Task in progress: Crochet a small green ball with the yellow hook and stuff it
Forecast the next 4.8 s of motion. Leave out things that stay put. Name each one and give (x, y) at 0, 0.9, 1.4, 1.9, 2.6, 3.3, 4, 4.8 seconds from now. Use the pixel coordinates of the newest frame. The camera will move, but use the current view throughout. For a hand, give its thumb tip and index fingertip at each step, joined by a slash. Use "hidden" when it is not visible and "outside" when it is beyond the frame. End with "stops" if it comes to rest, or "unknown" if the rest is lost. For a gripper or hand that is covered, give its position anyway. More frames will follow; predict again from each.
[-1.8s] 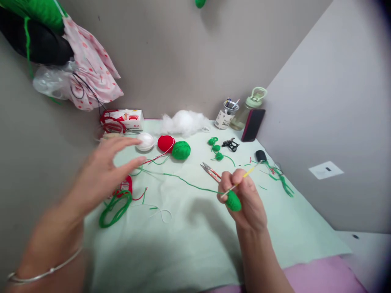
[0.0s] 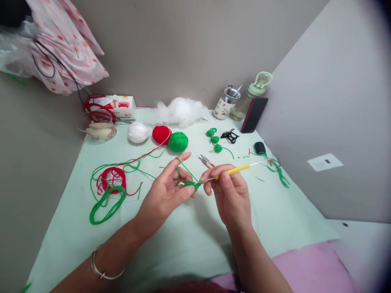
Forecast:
yellow crochet hook: (232, 171) (235, 207) (210, 217) (231, 174) (237, 175) (239, 175) (242, 185) (238, 203)
small green crochet piece: (193, 186) (194, 189) (193, 183) (201, 188) (191, 187) (192, 187) (190, 187) (193, 188)
left hand: (195, 185)/(190, 154) (197, 182)/(194, 163) (197, 180)/(195, 161) (201, 185)/(202, 164) (195, 186)/(195, 161) stops
right hand: (222, 171)/(212, 178) (210, 191)/(203, 185) (198, 192)/(193, 184) (216, 174)/(207, 175) (224, 176)/(213, 180) (224, 176)/(213, 180) (221, 184)/(209, 184) (211, 191)/(204, 185)

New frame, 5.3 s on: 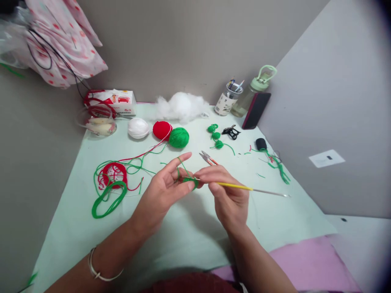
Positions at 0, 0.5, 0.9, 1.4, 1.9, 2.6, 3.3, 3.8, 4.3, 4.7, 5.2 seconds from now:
yellow crochet hook: (233, 186) (231, 178) (235, 167) (209, 220) (229, 199) (230, 169) (208, 218) (238, 174) (234, 174) (232, 174) (236, 169)
small green crochet piece: (193, 182) (194, 184) (195, 184) (195, 182) (191, 179) (195, 183) (192, 181) (193, 182) (197, 183) (201, 186) (194, 183)
left hand: (196, 180)/(192, 154) (202, 185)/(199, 160) (197, 179)/(198, 162) (200, 181)/(196, 161) (199, 178)/(195, 158) (197, 179)/(199, 163) (197, 182)/(195, 158) (196, 176)/(197, 159) (199, 179)/(199, 162) (202, 183)/(194, 153) (196, 181)/(190, 156)
right hand: (210, 180)/(201, 179) (215, 175)/(207, 175) (226, 167)/(214, 173) (202, 190)/(190, 186) (201, 184)/(193, 178) (217, 168)/(208, 171) (199, 190)/(185, 188) (223, 173)/(212, 174) (217, 173)/(207, 173) (217, 172)/(208, 173) (224, 170)/(214, 175)

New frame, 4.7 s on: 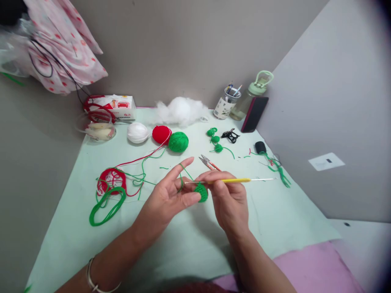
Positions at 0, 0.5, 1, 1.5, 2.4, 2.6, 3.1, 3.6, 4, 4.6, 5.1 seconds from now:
yellow crochet hook: (232, 181) (236, 175) (235, 214) (230, 174) (223, 177) (227, 174) (237, 179) (210, 232) (232, 190) (227, 182) (233, 176)
small green crochet piece: (201, 192) (194, 189) (189, 184) (187, 183) (190, 183) (196, 184) (192, 191) (193, 190) (197, 191) (197, 191) (190, 190)
left hand: (202, 190)/(194, 159) (196, 188)/(190, 161) (190, 186)/(186, 160) (188, 176)/(189, 159) (196, 183)/(194, 161) (194, 179)/(198, 164) (194, 188)/(195, 164) (198, 190)/(194, 164) (197, 187)/(196, 165) (199, 189)/(201, 169) (196, 192)/(197, 168)
right hand: (217, 179)/(208, 180) (224, 176)/(214, 182) (205, 195)/(194, 190) (216, 176)/(206, 173) (208, 176)/(200, 176) (214, 175)/(206, 175) (224, 178)/(212, 182) (198, 200)/(188, 200) (208, 186)/(197, 183) (210, 180)/(201, 180) (222, 176)/(211, 182)

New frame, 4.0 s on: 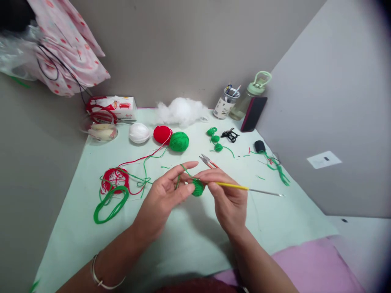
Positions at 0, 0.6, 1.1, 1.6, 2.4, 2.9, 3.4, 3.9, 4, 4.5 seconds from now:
yellow crochet hook: (232, 186) (227, 179) (232, 173) (237, 183) (210, 219) (233, 184) (230, 172) (236, 178) (233, 173) (232, 169)
small green crochet piece: (198, 188) (199, 188) (192, 187) (188, 186) (193, 182) (196, 189) (189, 190) (197, 187) (196, 188) (192, 185)
right hand: (208, 183)/(198, 180) (211, 177)/(202, 177) (222, 173)/(211, 179) (218, 182)/(207, 183) (201, 191)/(185, 189) (212, 181)/(202, 182) (220, 171)/(211, 176) (219, 177)/(210, 179) (223, 173)/(213, 176) (225, 168)/(213, 175)

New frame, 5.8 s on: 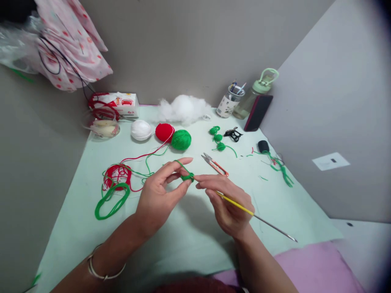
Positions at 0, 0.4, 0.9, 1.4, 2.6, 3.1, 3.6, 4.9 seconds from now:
yellow crochet hook: (236, 205) (219, 225) (230, 203) (234, 180) (233, 171) (241, 183) hidden (231, 173)
small green crochet piece: (188, 177) (197, 182) (195, 186) (200, 190) (193, 186) (192, 186) (188, 181) (195, 190)
left hand: (193, 178)/(192, 160) (200, 181)/(199, 164) (201, 183)/(196, 160) (202, 187)/(204, 166) (196, 185)/(199, 165) (192, 186)/(198, 166) (191, 182)/(194, 162) (198, 188)/(203, 166)
right hand: (207, 189)/(196, 186) (202, 194)/(194, 186) (202, 186)/(194, 183) (214, 177)/(206, 178) (223, 168)/(211, 175) (219, 181)/(206, 186) unknown

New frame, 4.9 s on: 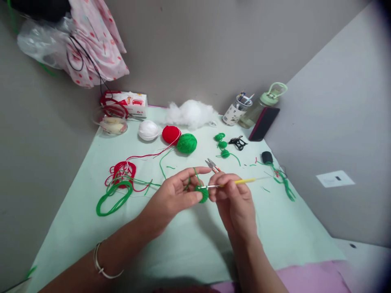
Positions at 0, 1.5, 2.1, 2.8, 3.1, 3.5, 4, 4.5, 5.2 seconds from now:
yellow crochet hook: (241, 181) (252, 199) (241, 201) (240, 180) (246, 183) (240, 228) (247, 189) (254, 190) (245, 182)
small green crochet piece: (203, 195) (198, 188) (199, 190) (204, 192) (201, 191) (196, 186) (203, 191) (197, 186) (202, 192)
left hand: (206, 193)/(211, 171) (203, 181)/(205, 168) (203, 182)/(208, 172) (208, 193)/(208, 170) (205, 191)/(208, 172) (201, 188)/(203, 171) (206, 186)/(204, 166) (204, 183)/(208, 170) (203, 190)/(207, 174)
right hand: (228, 180)/(217, 185) (224, 188)/(215, 185) (215, 189)/(208, 183) (230, 178)/(220, 182) (232, 182)/(220, 187) (210, 199)/(199, 196) (226, 184)/(215, 185) (227, 185)/(219, 183) (232, 180)/(220, 184)

